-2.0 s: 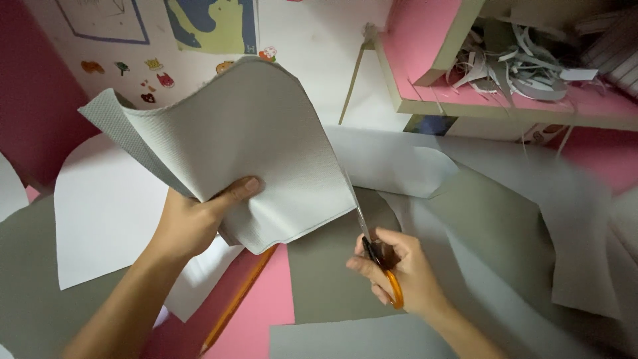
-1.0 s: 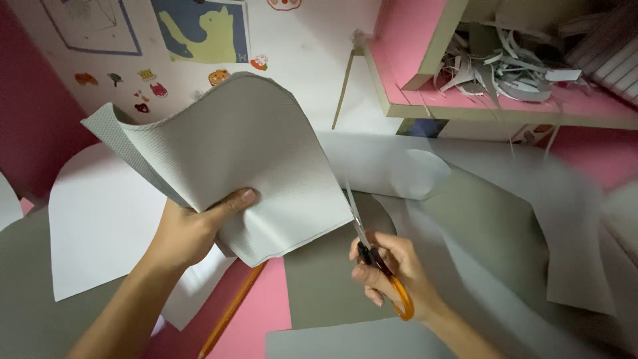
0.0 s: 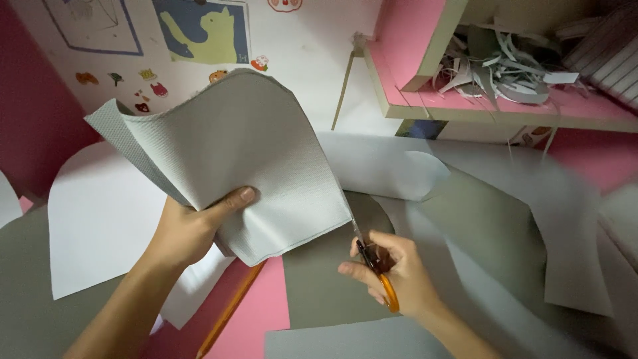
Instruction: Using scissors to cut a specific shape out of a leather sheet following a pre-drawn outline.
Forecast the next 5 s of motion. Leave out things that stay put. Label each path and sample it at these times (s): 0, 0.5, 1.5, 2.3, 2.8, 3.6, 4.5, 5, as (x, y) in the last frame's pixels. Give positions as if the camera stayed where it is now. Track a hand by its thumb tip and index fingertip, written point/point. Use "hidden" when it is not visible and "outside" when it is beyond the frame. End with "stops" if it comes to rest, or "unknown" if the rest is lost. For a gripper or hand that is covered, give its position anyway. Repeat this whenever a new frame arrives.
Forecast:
light grey textured leather piece: (242, 165) (244, 164) (256, 177) (257, 177) (264, 183) (262, 181) (275, 190) (272, 188)
orange-handled scissors: (367, 253) (367, 254) (368, 253) (368, 252) (370, 256) (370, 255) (379, 262) (377, 260)
left hand: (251, 191)/(236, 154) (250, 192)/(235, 158) (260, 200)/(247, 160) (263, 200)/(249, 160) (269, 205)/(260, 173) (268, 203)/(256, 165) (279, 213)/(268, 173) (277, 211)/(268, 173)
right hand: (338, 267)/(359, 263) (344, 264)/(358, 260) (340, 262)/(358, 260) (346, 263)/(360, 265) (340, 264)/(352, 261) (337, 264)/(361, 266) (367, 280)/(368, 272) (381, 274)/(351, 262)

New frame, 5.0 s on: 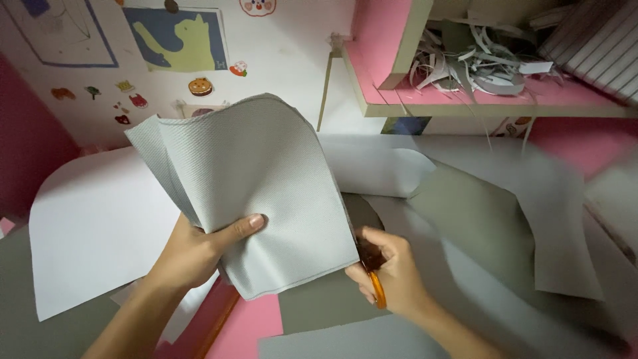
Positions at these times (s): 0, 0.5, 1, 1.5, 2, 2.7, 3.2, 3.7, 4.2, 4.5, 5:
right hand: (371, 274)/(340, 263) (361, 271)/(356, 275) (351, 263)/(342, 268) (336, 265)/(341, 261) (345, 262)/(343, 266) (341, 254)/(338, 260) (353, 266)/(342, 259) (337, 264)/(347, 264) (353, 268)/(346, 264) (341, 264)/(354, 267) (332, 265)/(346, 265)

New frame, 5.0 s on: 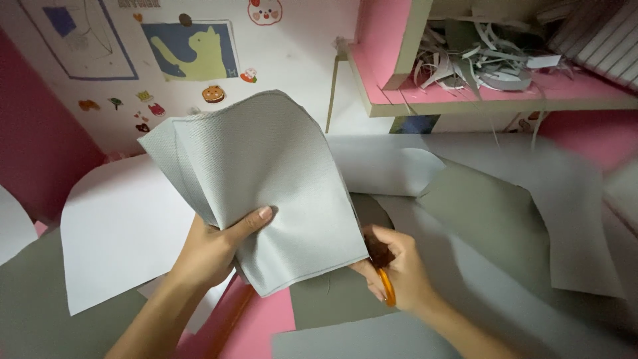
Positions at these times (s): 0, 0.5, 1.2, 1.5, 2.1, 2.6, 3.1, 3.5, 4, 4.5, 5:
right hand: (341, 262)/(355, 262) (345, 262)/(351, 257) (344, 257)/(351, 252) (358, 263)/(353, 257) (347, 260)/(349, 257) (344, 260)/(363, 262) (353, 265)/(357, 263) (350, 261)/(362, 265) (342, 259)/(355, 258) (348, 264)/(354, 255) (344, 261)/(362, 259)

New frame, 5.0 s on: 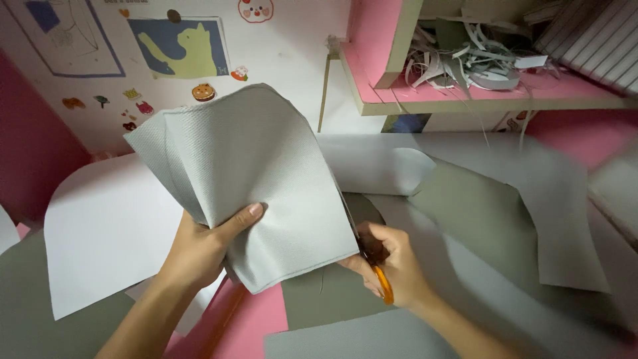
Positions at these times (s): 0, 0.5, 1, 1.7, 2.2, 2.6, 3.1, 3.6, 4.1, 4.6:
light grey textured leather piece: (254, 186) (242, 178) (242, 178) (241, 177) (239, 177) (239, 177) (238, 176) (238, 175) (237, 176) (244, 181)
left hand: (260, 208)/(246, 176) (251, 201)/(239, 174) (250, 201)/(235, 171) (248, 199)/(233, 168) (246, 199)/(231, 165) (245, 199)/(230, 164) (245, 198)/(229, 166) (246, 198)/(228, 166) (245, 198)/(230, 166) (249, 204)/(238, 174)

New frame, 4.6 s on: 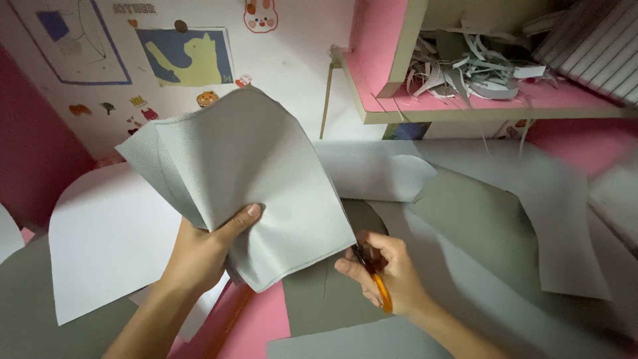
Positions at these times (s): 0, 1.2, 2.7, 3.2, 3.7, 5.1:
light grey textured leather piece: (250, 186) (261, 197) (270, 202) (269, 200) (267, 200) (288, 219)
orange-handled scissors: (366, 260) (371, 262) (374, 260) (374, 261) (372, 259) (377, 253)
left hand: (256, 209)/(244, 179) (266, 216)/(251, 181) (274, 221)/(258, 185) (272, 220)/(255, 181) (269, 220)/(252, 184) (292, 230)/(273, 200)
right hand: (336, 262)/(350, 264) (339, 266)/(349, 265) (360, 276)/(366, 272) (345, 259)/(353, 271) (343, 264)/(350, 264) (350, 251)/(340, 239)

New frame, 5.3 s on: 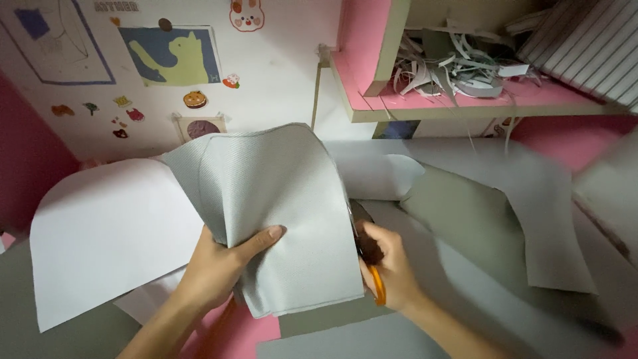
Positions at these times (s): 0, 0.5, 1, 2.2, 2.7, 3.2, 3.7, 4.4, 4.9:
light grey textured leather piece: (276, 218) (276, 217) (275, 217) (281, 224) (277, 223) (283, 229) (274, 226) (269, 221) (280, 231)
left hand: (279, 229)/(259, 195) (279, 228)/(257, 193) (279, 228)/(259, 197) (282, 231)/(262, 199) (280, 232)/(264, 205) (287, 238)/(278, 214) (278, 229)/(262, 206) (273, 225)/(250, 199) (282, 233)/(268, 216)
right hand: (338, 249)/(333, 250) (335, 258)/(334, 243) (336, 258)/(329, 241) (348, 256)/(338, 240) (347, 250)/(342, 254) (343, 239)/(340, 243) (347, 247)/(339, 244) (340, 250)/(345, 258) (346, 247)/(350, 253)

